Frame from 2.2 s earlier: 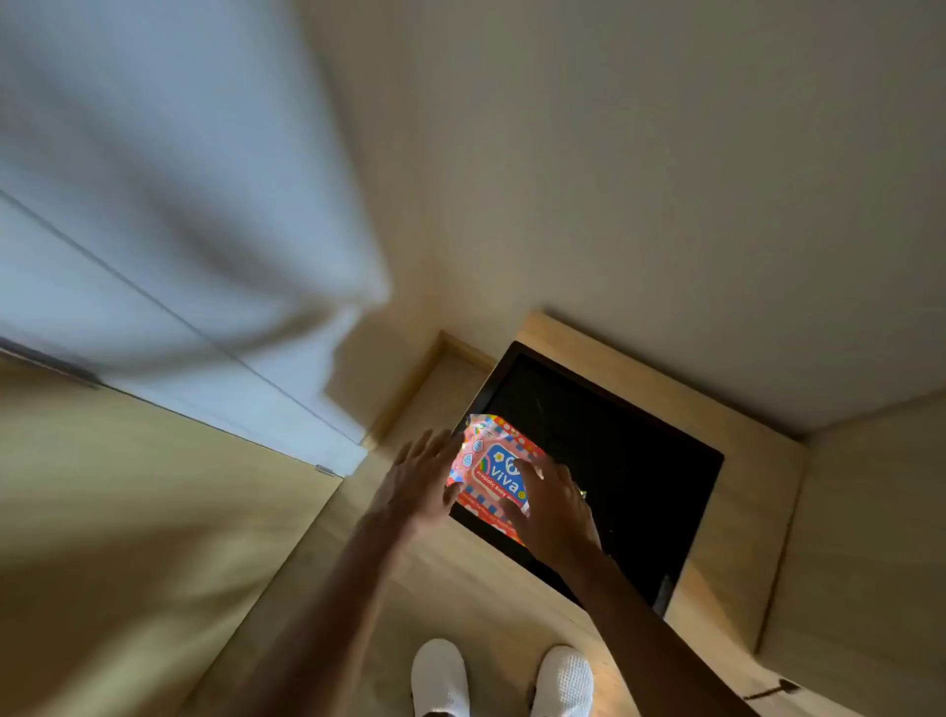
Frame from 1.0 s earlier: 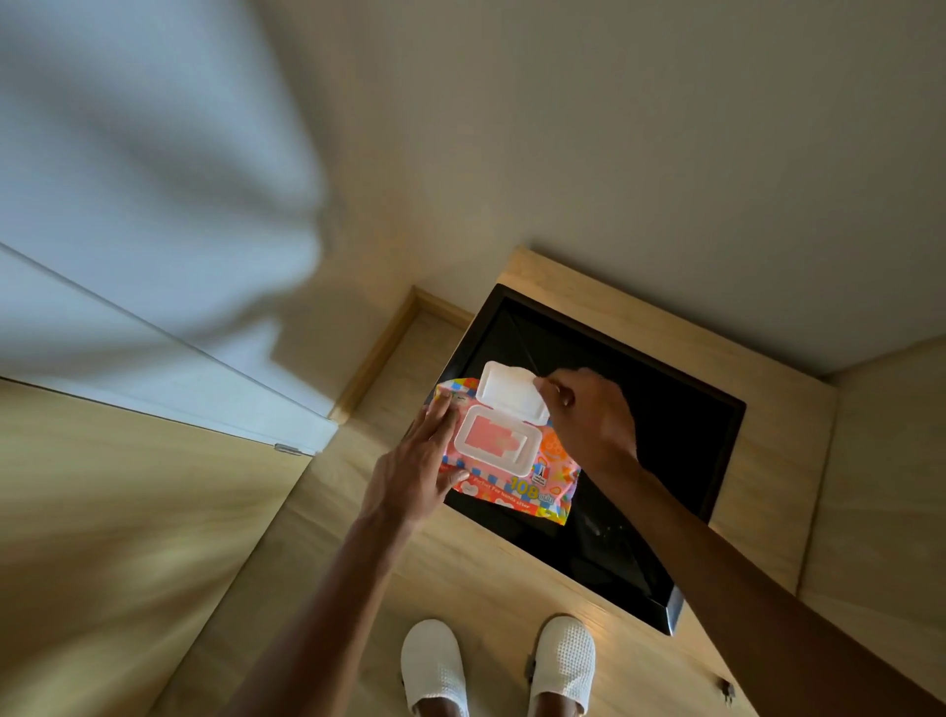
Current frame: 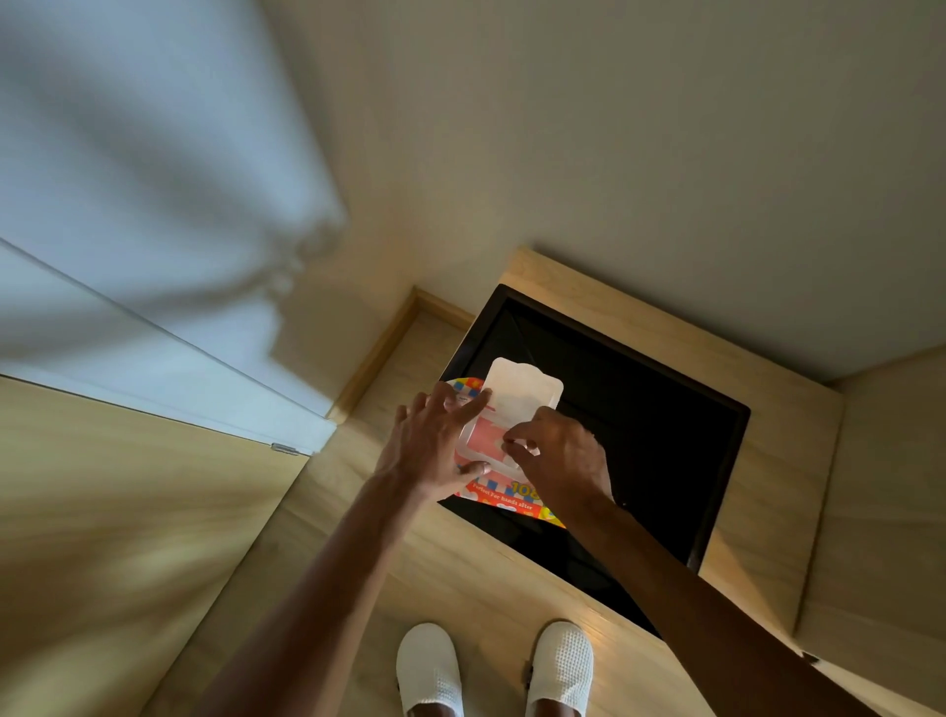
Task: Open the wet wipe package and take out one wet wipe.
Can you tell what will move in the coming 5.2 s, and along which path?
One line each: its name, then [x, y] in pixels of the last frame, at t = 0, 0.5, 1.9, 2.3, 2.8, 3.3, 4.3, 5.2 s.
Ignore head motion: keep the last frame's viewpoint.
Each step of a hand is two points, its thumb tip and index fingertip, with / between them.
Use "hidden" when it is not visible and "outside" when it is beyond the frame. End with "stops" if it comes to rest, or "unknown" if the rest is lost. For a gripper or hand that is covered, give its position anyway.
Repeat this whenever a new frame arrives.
right hand: [505, 442]/[508, 437] [508, 461]/[508, 448] [514, 486]/[511, 448] [507, 471]/[508, 446] [501, 450]/[501, 434] [502, 459]/[501, 446] [515, 442]/[505, 427] [504, 458]/[511, 444]

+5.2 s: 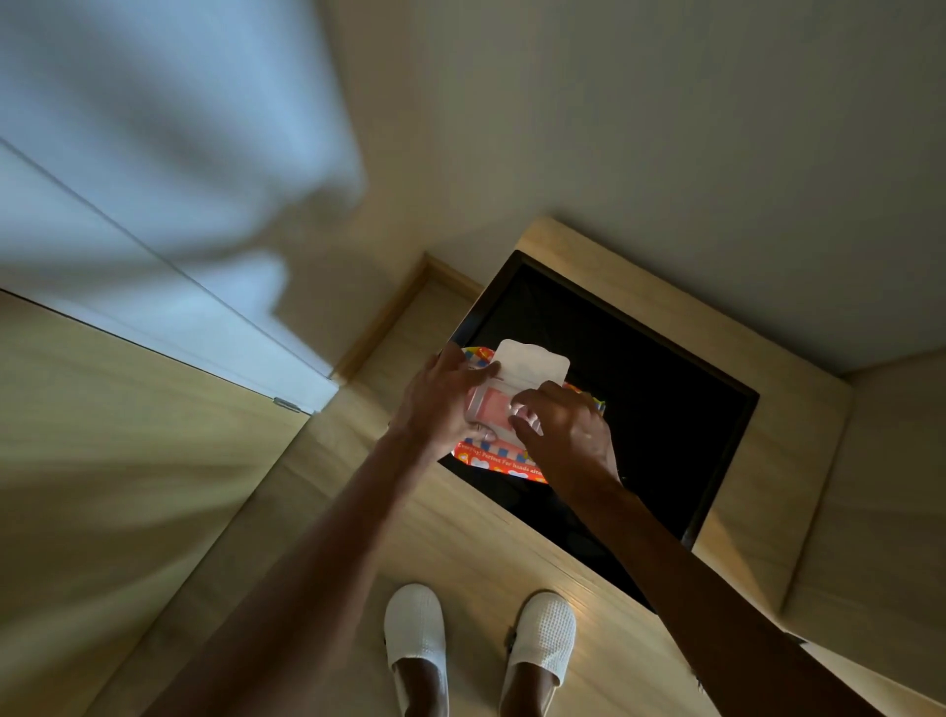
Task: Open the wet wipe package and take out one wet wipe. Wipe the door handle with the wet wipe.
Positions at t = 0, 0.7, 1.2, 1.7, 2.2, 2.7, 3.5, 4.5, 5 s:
white wet wipe: hidden hidden [529, 417] [543, 386] [558, 363] [743, 214] hidden hidden hidden
left hand: [491, 439]/[489, 364] [492, 438]/[490, 365] [494, 436]/[489, 362] [498, 438]/[490, 360] [498, 435]/[493, 374] [618, 191]/[497, 294] unknown
right hand: [514, 425]/[522, 412] [517, 407]/[511, 411] [543, 389]/[540, 400] [587, 356]/[586, 359] [616, 297]/[607, 303] outside unknown

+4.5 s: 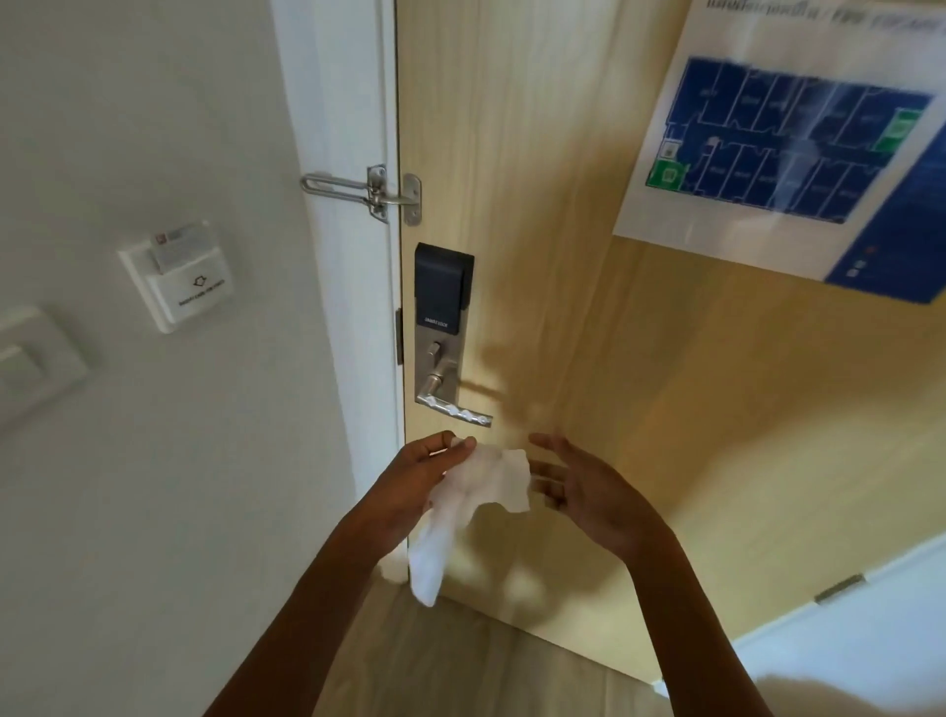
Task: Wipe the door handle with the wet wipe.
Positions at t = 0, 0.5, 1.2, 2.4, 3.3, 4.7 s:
white wet wipe: [466, 492] [464, 458] [440, 444] [438, 418] [446, 414] [480, 438]
left hand: [477, 441]/[478, 454] [442, 399]/[473, 403] [413, 417]/[414, 400] [417, 391]/[413, 387] [397, 356]/[401, 352] [411, 355]/[411, 356]
right hand: [546, 438]/[522, 444] [492, 446]/[469, 463] [477, 416]/[478, 412] [475, 410]/[475, 418] [419, 395]/[439, 401] [474, 426]/[479, 417]

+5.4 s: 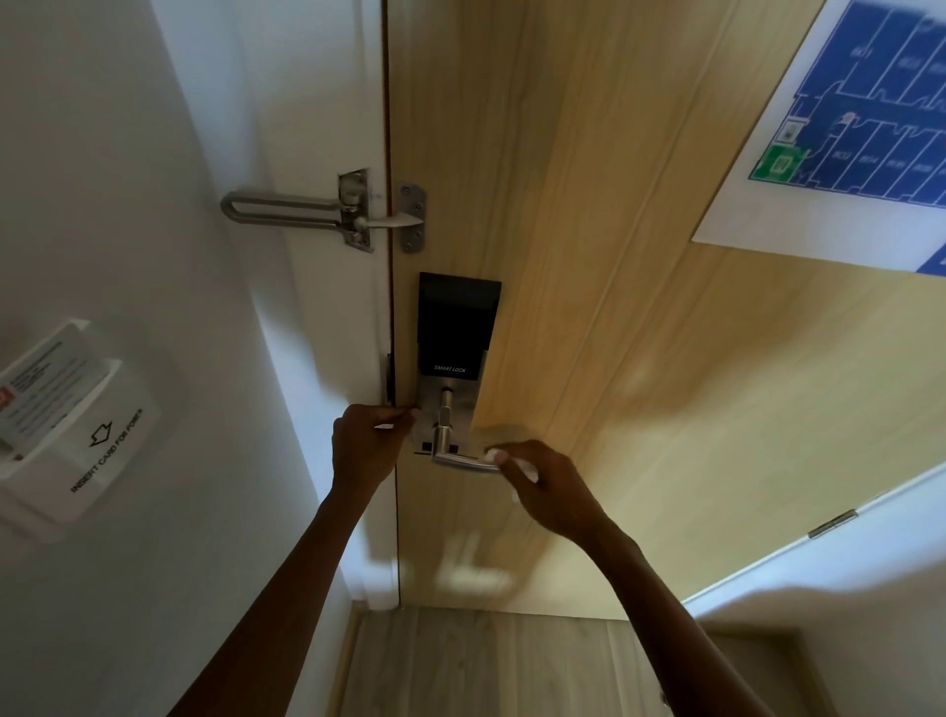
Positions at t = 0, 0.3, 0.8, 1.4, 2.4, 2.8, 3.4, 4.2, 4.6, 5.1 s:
white wet wipe: [519, 470] [504, 470] [499, 472] [460, 470] [456, 466] [440, 452] [477, 440] [454, 455] [467, 470] [540, 462]
right hand: [506, 450]/[490, 452] [513, 461]/[514, 449] [464, 474]/[468, 453] [454, 478]/[459, 460] [463, 502]/[464, 447] [461, 477]/[457, 449] [483, 424]/[501, 392] [467, 486]/[466, 441] [472, 477]/[472, 457] [523, 436]/[532, 448]

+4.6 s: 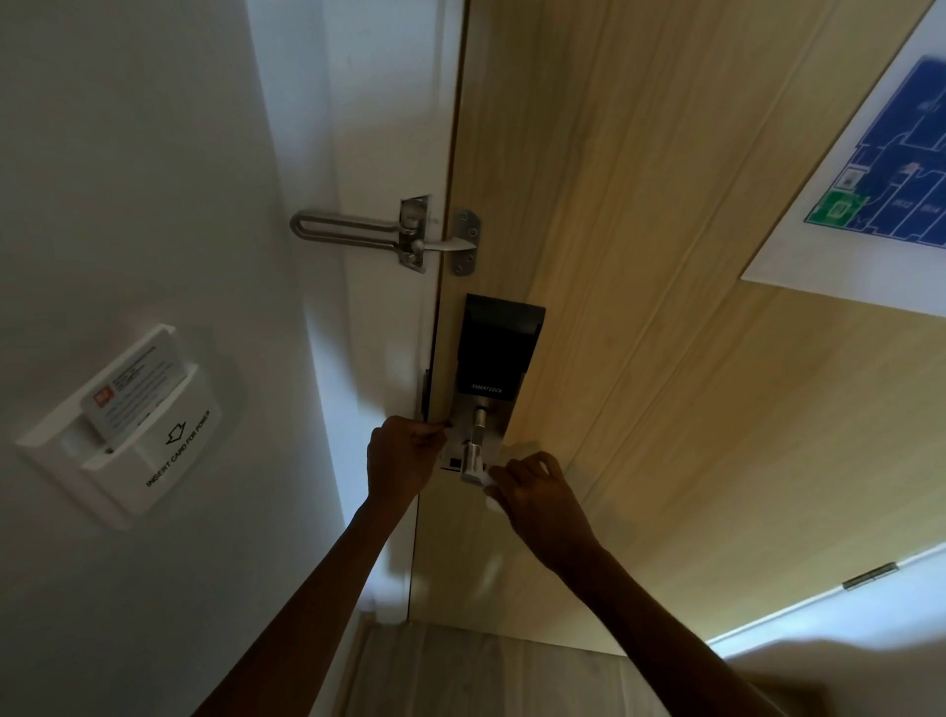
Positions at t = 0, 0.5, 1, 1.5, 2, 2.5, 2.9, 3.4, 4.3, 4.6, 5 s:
white wet wipe: [494, 491] [568, 489] [492, 496] [561, 501] [508, 470] [485, 471] [574, 496] [476, 463] [531, 524] [462, 502] [471, 481]
right hand: [499, 498]/[499, 478] [553, 461]/[560, 474] [503, 475]/[503, 484] [574, 484]/[554, 485] [489, 499]/[489, 465] [493, 479]/[486, 461] [561, 490]/[557, 483] [477, 489]/[478, 470] [538, 520]/[529, 516] [470, 495]/[458, 485] [488, 489]/[485, 481]

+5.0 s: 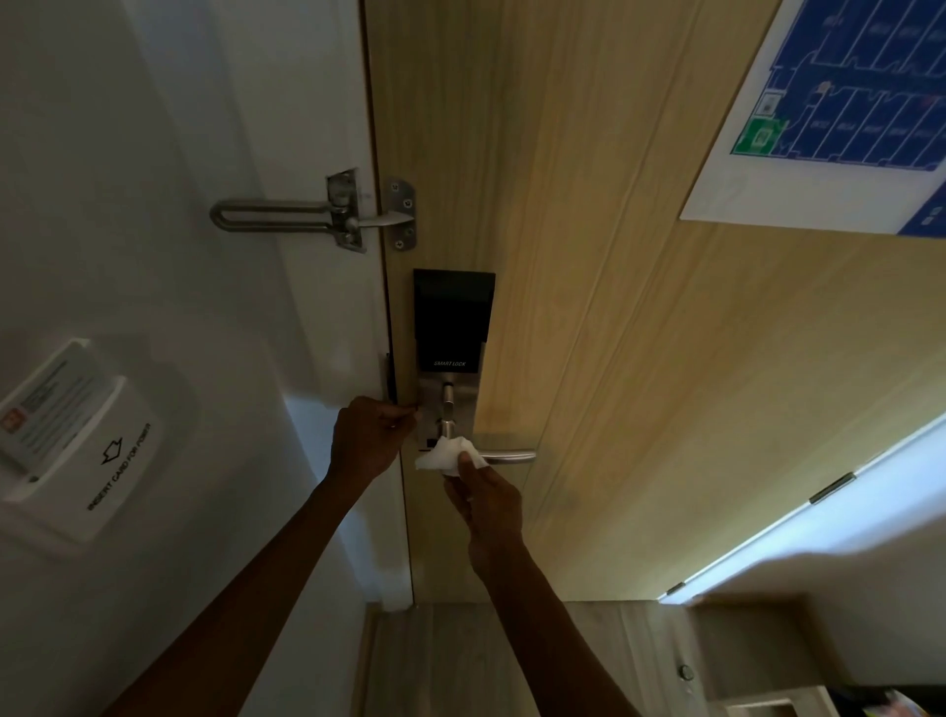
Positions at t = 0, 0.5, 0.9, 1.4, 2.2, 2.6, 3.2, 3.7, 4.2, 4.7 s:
white wet wipe: [449, 457] [573, 447] [499, 423] [482, 458] [564, 447] [544, 454] [527, 453] [484, 470] [505, 475] [524, 490]
right hand: [466, 462]/[463, 455] [579, 444]/[579, 445] [509, 421]/[503, 402] [480, 457]/[477, 441] [569, 448]/[565, 436] [546, 459]/[540, 446] [522, 450]/[518, 428] [480, 477]/[477, 453] [507, 483]/[509, 462] [525, 490]/[521, 486]

